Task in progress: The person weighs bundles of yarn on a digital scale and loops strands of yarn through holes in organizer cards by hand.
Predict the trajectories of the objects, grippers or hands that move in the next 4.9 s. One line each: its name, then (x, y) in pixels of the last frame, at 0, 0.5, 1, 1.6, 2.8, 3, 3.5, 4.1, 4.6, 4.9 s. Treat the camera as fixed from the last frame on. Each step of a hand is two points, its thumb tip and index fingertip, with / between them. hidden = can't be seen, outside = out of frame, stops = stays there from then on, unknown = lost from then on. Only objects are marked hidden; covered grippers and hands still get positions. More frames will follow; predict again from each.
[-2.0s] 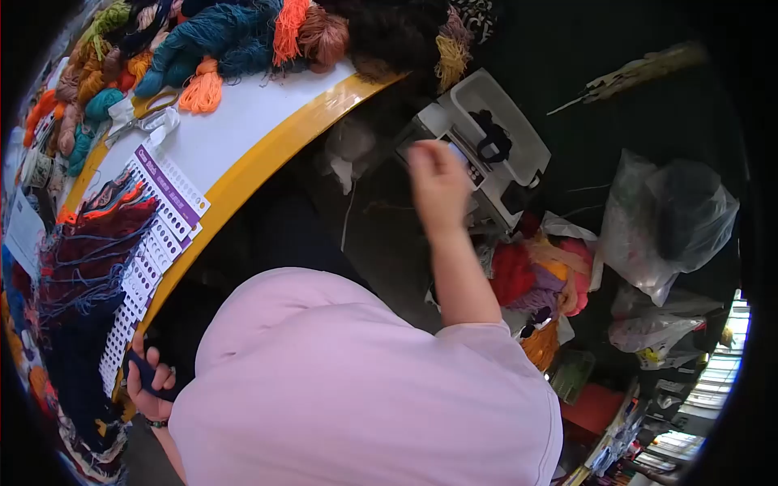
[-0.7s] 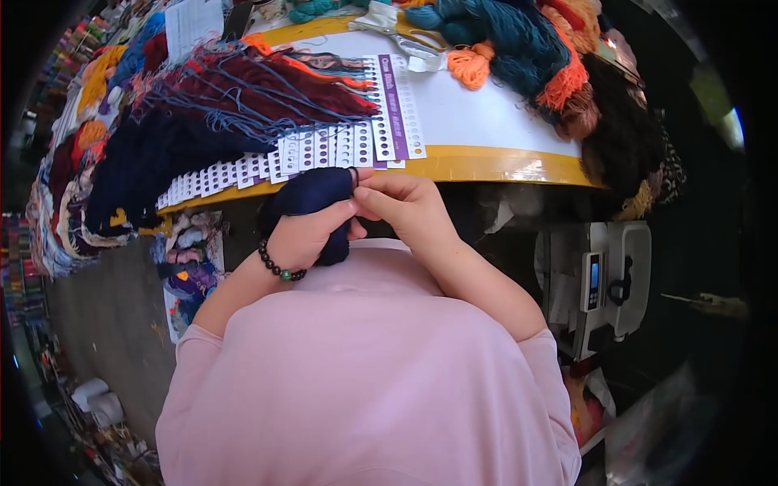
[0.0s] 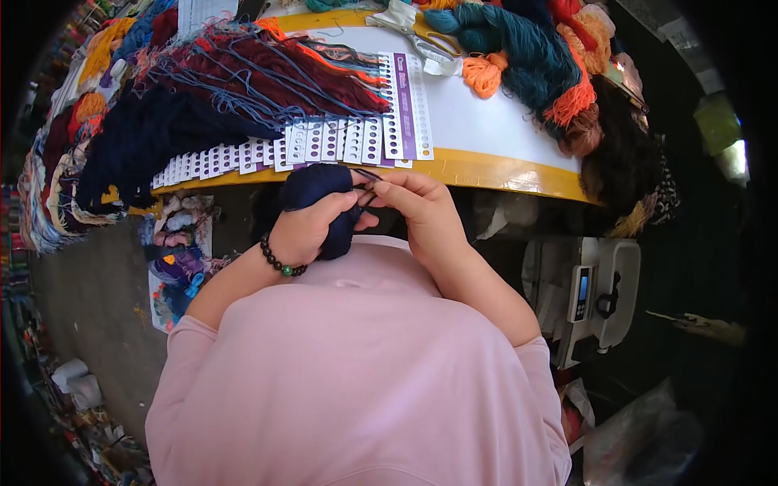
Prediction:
large navy yarn hank: (316, 191) (186, 224) (188, 222) (194, 217) (218, 235) (266, 220) (283, 178) (216, 139) (249, 127) (244, 133)
small navy yarn bundle: (609, 298) (609, 298) (609, 298) (612, 297) (617, 288) (560, 245) (363, 188) (495, 121) (403, 118) (401, 113)
white thread organizer card: hidden hidden hidden hidden hidden hidden hidden (279, 138) (306, 134) (289, 140)
left hand: (351, 192)/(372, 180) (155, 213)/(149, 199) (168, 198)/(171, 190) (181, 193)/(183, 185) (197, 194)/(217, 183) (243, 221)/(273, 198) (343, 186)/(341, 185) (247, 114)/(264, 113) (288, 119)/(292, 122) (269, 130)/(265, 119)

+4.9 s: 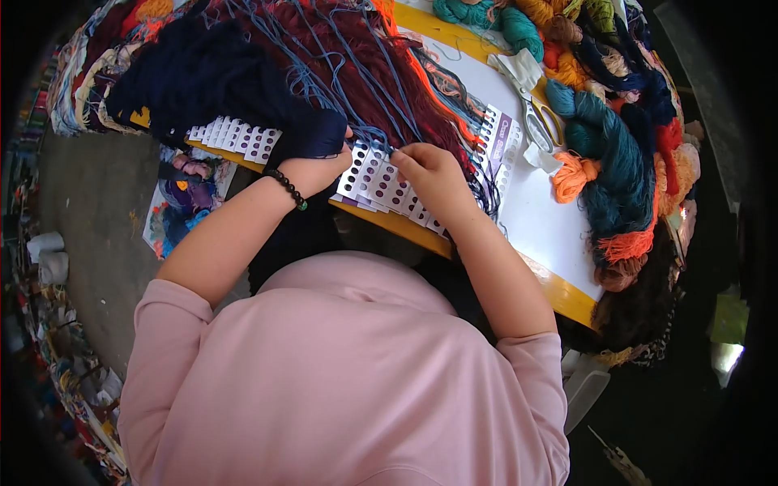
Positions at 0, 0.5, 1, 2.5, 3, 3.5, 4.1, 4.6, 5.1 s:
large navy yarn hank: (314, 136) (319, 133) (317, 138) (295, 129) (244, 145) (271, 154) (295, 151) (299, 151) (262, 139)
small navy yarn bundle: (484, 194) (467, 189) (378, 166) (352, 158) (317, 136) (341, 150) (356, 151) (375, 153) (326, 144)
white thread organizer card: (362, 174) (375, 183) (366, 186) (382, 194) (370, 189) (359, 186) (372, 185) (373, 185) (360, 186)
left hand: (343, 146)/(343, 130) (361, 152)/(362, 139) (343, 146)/(342, 135) (314, 141)/(337, 104) (234, 101)/(241, 75) (315, 164)/(323, 115) (351, 179)/(344, 122) (353, 178)/(345, 119) (294, 141)/(306, 109)
right hand: (396, 158)/(394, 167) (372, 149)/(373, 165) (375, 188)/(377, 157) (369, 156)/(375, 151) (371, 158)/(374, 160) (365, 147)/(353, 145) (370, 154)/(369, 149) (373, 158)/(381, 144) (351, 166)/(351, 151)

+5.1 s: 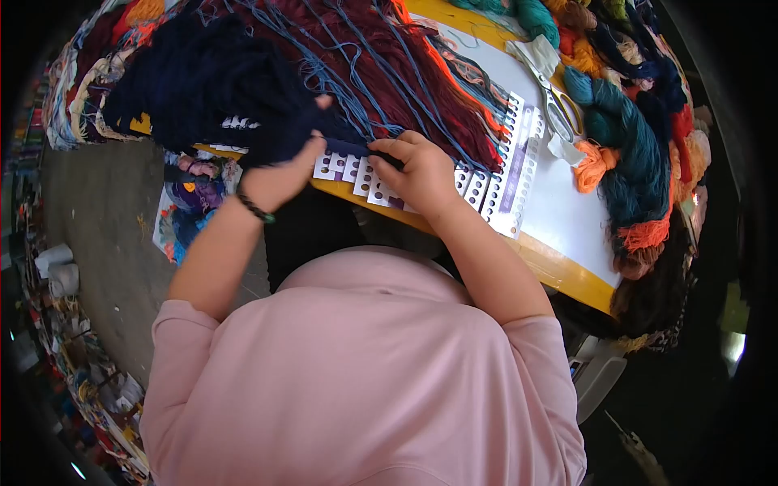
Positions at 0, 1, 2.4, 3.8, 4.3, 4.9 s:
large navy yarn hank: (280, 140) (261, 195) (160, 187) (321, 248) (316, 243) (323, 234)
small navy yarn bundle: (350, 142) (322, 163) hidden hidden hidden hidden
small navy yarn bundle: hidden hidden (567, 306) (603, 395) (595, 394) hidden
left hand: (315, 140)/(326, 105) (276, 195)/(319, 157) (106, 175)/(106, 172) (339, 214)/(341, 221) (341, 211)/(342, 216) (346, 209)/(345, 216)
right hand: (377, 164)/(376, 148) (298, 219)/(299, 193) (639, 331)/(632, 331) (635, 420)/(630, 416) (585, 410)/(588, 415) (578, 411)/(582, 409)

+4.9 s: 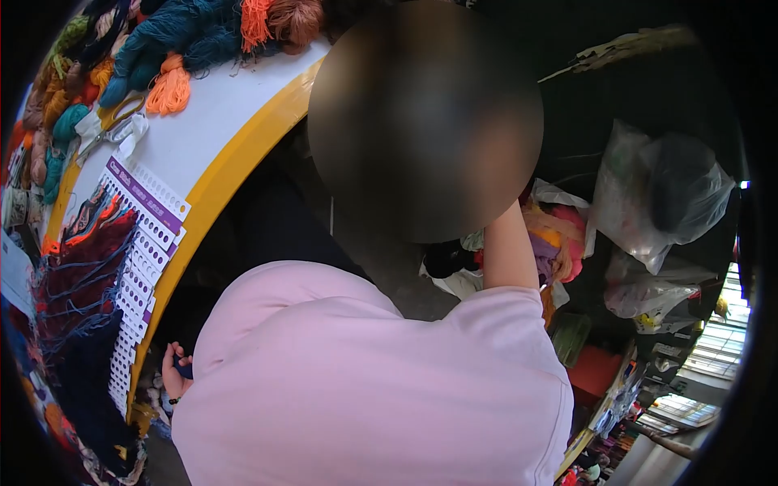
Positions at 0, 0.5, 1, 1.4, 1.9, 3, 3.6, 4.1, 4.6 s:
large navy yarn hank: (182, 367) (184, 365) (147, 374) (142, 397) (140, 383) (141, 405) (144, 373) (102, 342) (101, 332)
small navy yarn bundle: hidden hidden (348, 140) (200, 268) (133, 356) (161, 365) (114, 354) (134, 195) (162, 165)
white thread organizer card: hidden hidden hidden hidden hidden hidden hidden (127, 323) (128, 302)
left hand: (167, 343)/(172, 345) (167, 342)/(173, 344) (153, 363)/(155, 351) (151, 372)/(135, 343) (148, 370)/(132, 341) (139, 374)/(144, 347) (144, 344)/(141, 332) (98, 319)/(113, 308) (109, 305)/(104, 301)
right hand: (487, 128)/(488, 122) (475, 131)/(481, 121) (261, 164)/(264, 173) (142, 365)/(153, 368) (138, 362)/(147, 368) (168, 367)/(160, 362) (89, 326)/(94, 322) (109, 299)/(116, 289) (110, 291)/(118, 293)

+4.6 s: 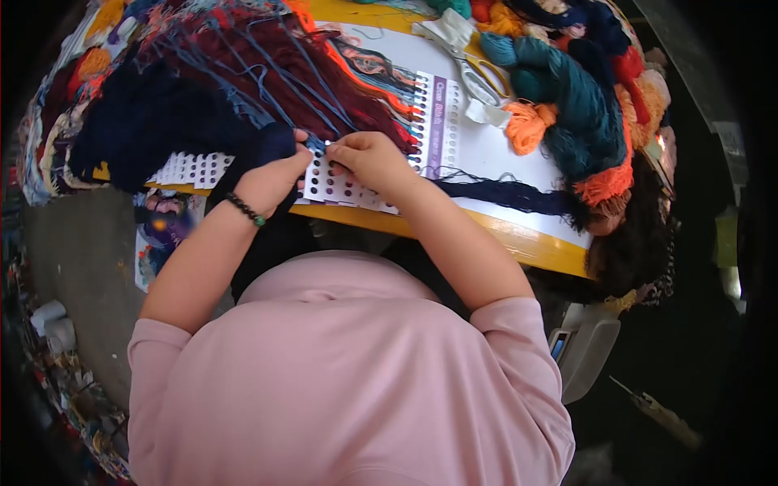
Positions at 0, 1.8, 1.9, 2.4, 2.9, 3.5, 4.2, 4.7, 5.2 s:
large navy yarn hank: (267, 146) (227, 160) (222, 160) (252, 165) (254, 191) (246, 170) (254, 169) (192, 175) (146, 195)
small navy yarn bundle: (501, 194) (468, 191) (464, 191) (470, 195) (457, 205) (331, 188) (340, 191) (286, 168) (252, 165)
white thread organizer card: (328, 180) (302, 190) (302, 190) (326, 196) (317, 203) (307, 204) (314, 203) (299, 195) (291, 190)
left hand: (311, 153)/(308, 139) (267, 156)/(263, 149) (259, 151)/(257, 142) (294, 167)/(297, 138) (300, 175)/(288, 149) (282, 174)/(287, 129) (307, 162)/(304, 140) (171, 155)/(205, 121) (170, 185)/(170, 147)
right hand: (330, 151)/(326, 156) (324, 186)/(331, 161) (324, 184)/(330, 161) (318, 173)/(310, 171) (309, 167)/(313, 171) (314, 159)/(317, 162) (311, 166)/(311, 169) (320, 158)/(323, 158) (304, 155)/(301, 161)

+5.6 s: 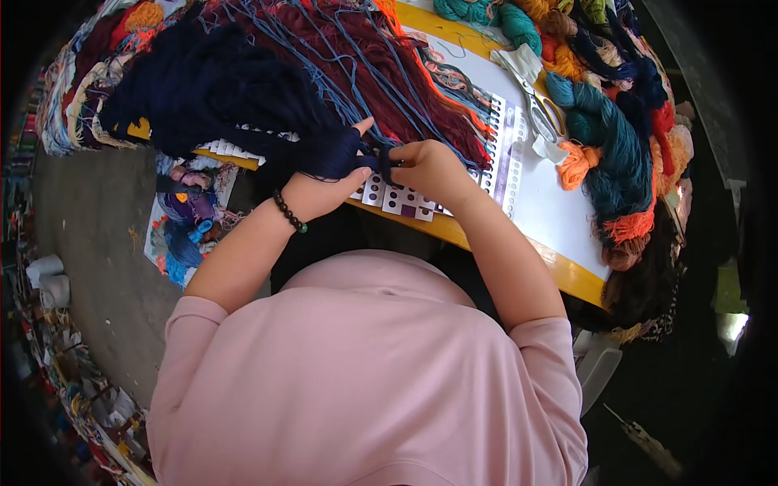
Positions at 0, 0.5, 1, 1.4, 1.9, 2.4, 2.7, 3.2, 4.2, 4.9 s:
large navy yarn hank: (322, 154) (332, 157) (334, 159) (278, 128) (213, 162) (285, 198) (277, 198) (279, 206) (186, 218) (296, 233)
small navy yarn bundle: (382, 162) (395, 156) (402, 165) (355, 152) (352, 139) (352, 139) (352, 139) (352, 139) hidden hidden
small navy yarn bundle: hidden hidden hidden hidden hidden hidden (328, 197) (350, 192) (613, 304) (667, 415)
left hand: (365, 172)/(373, 122) (389, 191)/(378, 129) (387, 187)/(382, 127) (318, 139)/(322, 102) (193, 118)/(213, 102) (305, 205)/(332, 170) (306, 196)/(318, 185) (318, 203)/(332, 192) (148, 193)/(156, 187) (304, 195)/(311, 200)
right hand: (397, 176)/(389, 162) (410, 164)/(407, 159) (401, 174)/(401, 149) (390, 174)/(390, 161) (395, 182)/(397, 157) (319, 218)/(315, 204) (338, 211)/(335, 209) (363, 202)/(355, 201) (643, 315)/(635, 314) unknown

